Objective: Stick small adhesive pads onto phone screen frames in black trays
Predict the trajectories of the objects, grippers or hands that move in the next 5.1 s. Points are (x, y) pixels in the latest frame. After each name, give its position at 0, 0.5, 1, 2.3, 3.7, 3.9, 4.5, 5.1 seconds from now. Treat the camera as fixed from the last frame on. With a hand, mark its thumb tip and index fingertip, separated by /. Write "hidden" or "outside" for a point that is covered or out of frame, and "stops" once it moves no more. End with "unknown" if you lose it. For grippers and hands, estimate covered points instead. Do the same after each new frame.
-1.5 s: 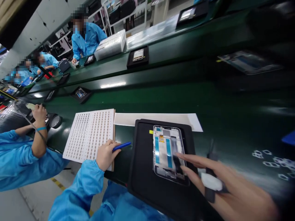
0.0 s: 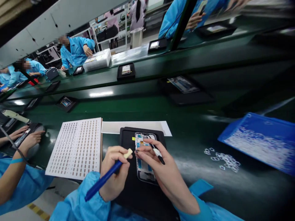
blue pen tool with cream tip: (109, 174) (112, 162) (115, 154) (135, 131) (139, 134) (131, 127) (131, 129) (131, 130)
black tweezers with white wrap: (157, 153) (158, 157) (165, 157) (170, 160) stops
left hand: (125, 160)/(126, 163) (126, 158)/(126, 159) (126, 153)/(122, 152) (142, 138)/(141, 133) (145, 139)/(145, 136) (141, 133)/(134, 129) (139, 135)/(138, 131) (142, 134)/(139, 131)
right hand: (138, 150)/(142, 142) (142, 151)/(142, 144) (148, 152)/(148, 145) (158, 159)/(154, 148) stops

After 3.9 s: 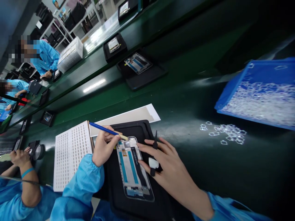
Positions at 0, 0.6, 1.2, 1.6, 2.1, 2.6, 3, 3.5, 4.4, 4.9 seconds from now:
blue pen tool with cream tip: (109, 131) (107, 134) (106, 136) (118, 142) (120, 143) (122, 142) (123, 142) (105, 144) (95, 157) (96, 159)
black tweezers with white wrap: (154, 157) (154, 157) (153, 157) (150, 147) (132, 140) (131, 140) (137, 135) (137, 141) (137, 164) (140, 156)
left hand: (120, 134)/(113, 131) (117, 137)/(115, 134) (119, 137)/(114, 135) (111, 139)/(117, 137) (117, 144)/(117, 137) (120, 145)/(118, 137) (120, 145)/(119, 135) (106, 142)/(109, 136) (98, 151)/(108, 161) (106, 159)/(108, 160)
right hand: (142, 157)/(137, 147) (142, 156)/(136, 147) (142, 157)/(136, 147) (140, 146)/(134, 141) (134, 140)/(120, 142) (129, 140)/(123, 144) (133, 138)/(126, 138) (145, 140)/(126, 142) (132, 163)/(116, 165) (121, 158)/(124, 148)

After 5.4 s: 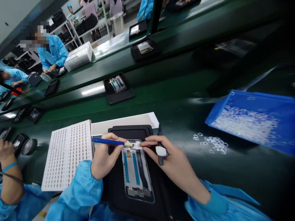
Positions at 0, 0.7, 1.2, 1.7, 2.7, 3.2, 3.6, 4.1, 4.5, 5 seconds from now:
blue pen tool with cream tip: (112, 142) (116, 135) (115, 137) (116, 137) (131, 136) (136, 138) (137, 141) (125, 134) (129, 133) (130, 132)
black tweezers with white wrap: (160, 148) (157, 150) (157, 150) (165, 149) (155, 143) stops
left hand: (121, 143)/(119, 139) (125, 135)/(114, 133) (126, 139)/(115, 136) (124, 141)/(120, 136) (135, 139)/(138, 135) (138, 139)/(139, 137) (138, 140)/(140, 139) (131, 138)/(133, 134) (133, 137)/(136, 134) (135, 137)/(137, 133)
right hand: (144, 146)/(144, 141) (141, 146)/(139, 142) (146, 149)/(137, 146) (145, 145)/(144, 141) (145, 140)/(144, 138) stops

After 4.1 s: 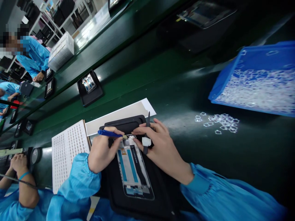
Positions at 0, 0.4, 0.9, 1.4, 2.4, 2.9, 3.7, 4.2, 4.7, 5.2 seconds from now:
blue pen tool with cream tip: (112, 134) (116, 133) (117, 131) (126, 137) (85, 132) (129, 151) (126, 164) stops
black tweezers with white wrap: (147, 137) (146, 136) (147, 137) (147, 137) (145, 137) (146, 137) (154, 140) (150, 140) (155, 138) (149, 140)
left hand: (119, 137)/(121, 133) (122, 136)/(123, 132) (123, 135)/(124, 131) (128, 138)/(128, 134) (102, 131)/(103, 132) (119, 141)/(127, 137) (114, 150)/(122, 143) stops
right hand: (137, 136)/(134, 133) (137, 136)/(133, 133) (138, 136)/(134, 133) (138, 136)/(134, 133) (137, 137)/(133, 134) (135, 137)/(133, 135) (137, 138)/(136, 135) (133, 139)/(138, 141) (135, 138)/(140, 139) (132, 139)/(137, 140)

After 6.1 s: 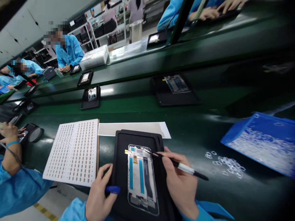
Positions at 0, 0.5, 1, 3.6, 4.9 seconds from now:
blue pen tool with cream tip: (112, 190) (102, 102) (88, 107) (89, 146) (53, 148)
black tweezers with white wrap: (182, 166) (177, 152) (169, 148) (158, 158) hidden
black tray with phone screen frame: (141, 179) (121, 103) (137, 94) stops
black tray with phone screen frame: (144, 174) (141, 166) (143, 164) hidden hidden
black tray with phone screen frame: (91, 97) (91, 97) (91, 97) (141, 172) (143, 168)
left hand: (115, 184)/(114, 163) (107, 104)/(106, 103) (85, 110)/(86, 107) (100, 143)/(95, 142) (61, 147)/(59, 146)
right hand: (165, 154)/(162, 154) (169, 143)/(165, 134) (158, 142)/(156, 133) (141, 153)/(139, 144) unknown

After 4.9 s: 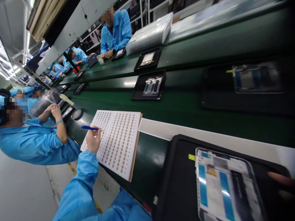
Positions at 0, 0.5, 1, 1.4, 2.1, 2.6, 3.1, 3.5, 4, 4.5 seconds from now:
blue pen tool with cream tip: (92, 128) (96, 132) (110, 136) (174, 172) (207, 155) (178, 147) (181, 155) (213, 156) (222, 158) (205, 149)
black tweezers with white wrap: hidden hidden hidden outside outside outside outside (287, 201) (284, 201) (284, 202)
black tray with phone screen frame: (221, 190) (221, 190) (221, 190) (221, 190) (221, 190) (221, 190) (220, 214) (222, 219) stops
left hand: (100, 130)/(97, 129) (101, 133)/(99, 132) (121, 139)/(116, 137) (211, 179)/(213, 179) (255, 176)/(222, 163) (210, 161)/(188, 152) (207, 168)/(201, 164) (238, 169)/(230, 167) (248, 174)/(237, 169) (227, 162)/(222, 161)

